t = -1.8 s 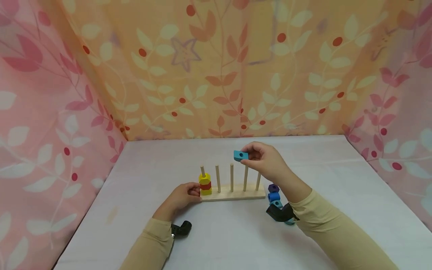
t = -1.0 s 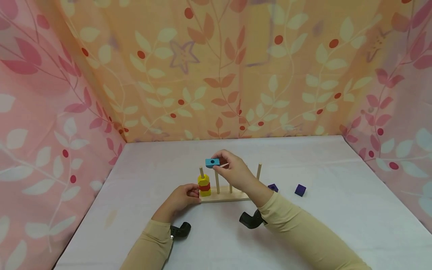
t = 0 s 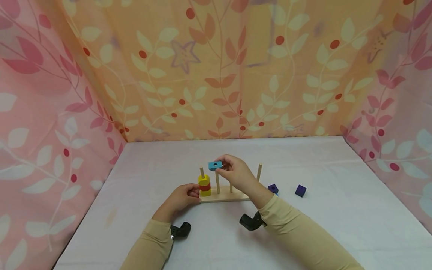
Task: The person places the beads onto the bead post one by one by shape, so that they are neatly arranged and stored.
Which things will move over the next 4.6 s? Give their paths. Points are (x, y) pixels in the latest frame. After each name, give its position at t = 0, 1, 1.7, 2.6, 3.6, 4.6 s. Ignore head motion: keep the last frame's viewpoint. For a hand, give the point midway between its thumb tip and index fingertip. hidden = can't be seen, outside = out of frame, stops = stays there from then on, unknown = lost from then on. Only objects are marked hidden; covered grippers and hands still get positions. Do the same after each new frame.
teal half-round bead: (215, 166) (217, 179) (218, 187) (217, 191) stops
right hand: (214, 167) (218, 181) (220, 188) (222, 189) (247, 184) (292, 214)

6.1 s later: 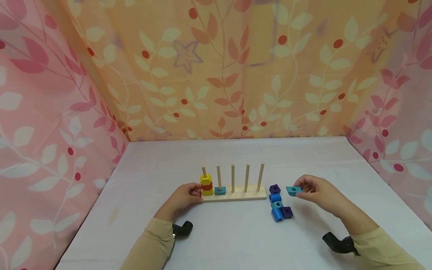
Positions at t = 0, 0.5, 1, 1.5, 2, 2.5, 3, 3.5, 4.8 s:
teal half-round bead: (294, 191) (272, 167) (245, 160) (223, 162) (219, 163) (218, 166) (219, 175) (219, 183) (220, 187)
right hand: (294, 192) (274, 168) (246, 162) (224, 163) (219, 164) (220, 165) (221, 174) (222, 182) (228, 184)

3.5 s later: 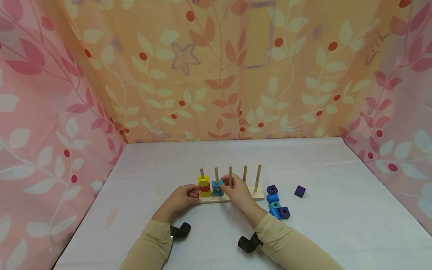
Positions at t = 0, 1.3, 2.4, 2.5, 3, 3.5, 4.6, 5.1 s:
teal half-round bead: (275, 205) (275, 205) (275, 205) (275, 205) (272, 206) (271, 206) (282, 174) (261, 161)
right hand: (220, 183) (226, 185) (273, 197) (275, 201) (276, 206) (273, 208) (277, 172) (261, 162)

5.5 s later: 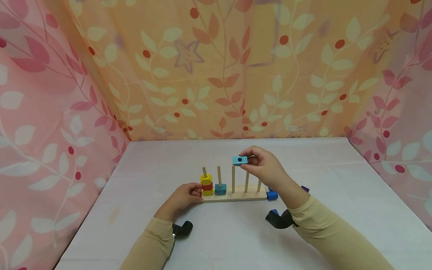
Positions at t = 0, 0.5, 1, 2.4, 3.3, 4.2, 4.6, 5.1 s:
teal half-round bead: (240, 160) (222, 163) (219, 163) (219, 178) (220, 185) stops
right hand: (239, 162) (221, 165) (218, 165) (221, 178) (222, 186) (229, 182) (242, 183) (274, 190)

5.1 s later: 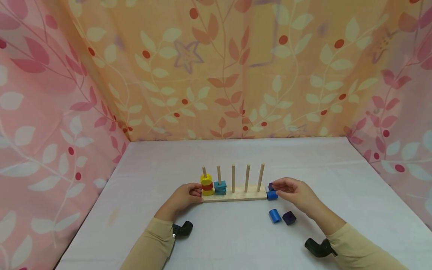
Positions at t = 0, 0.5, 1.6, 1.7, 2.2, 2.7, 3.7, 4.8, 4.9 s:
purple cube bead: (289, 218) (289, 218) (284, 192) (282, 185) (265, 165) (242, 163) (234, 163) (233, 181) (233, 183)
right hand: (274, 190) (285, 208) (283, 192) (281, 186) (265, 166) (241, 164) (232, 164) (235, 182) (235, 183)

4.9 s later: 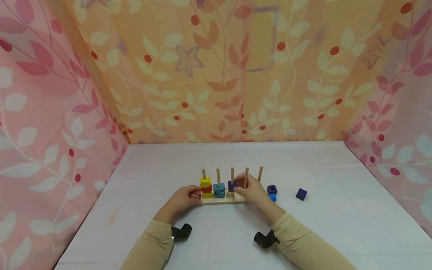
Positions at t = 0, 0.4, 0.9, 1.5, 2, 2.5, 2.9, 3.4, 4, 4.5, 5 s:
purple cube bead: (271, 190) (271, 190) (271, 190) (271, 190) (271, 190) (271, 190) (271, 190) (270, 190) (274, 178) (270, 158) (251, 158)
blue cylinder bead: (273, 197) (273, 197) (273, 197) (273, 197) (273, 197) (273, 197) (273, 197) (273, 208) stops
right hand: (234, 186) (235, 189) (235, 188) (238, 187) (255, 188) (274, 183) (272, 188) (271, 192) (275, 177) (271, 158) (252, 157)

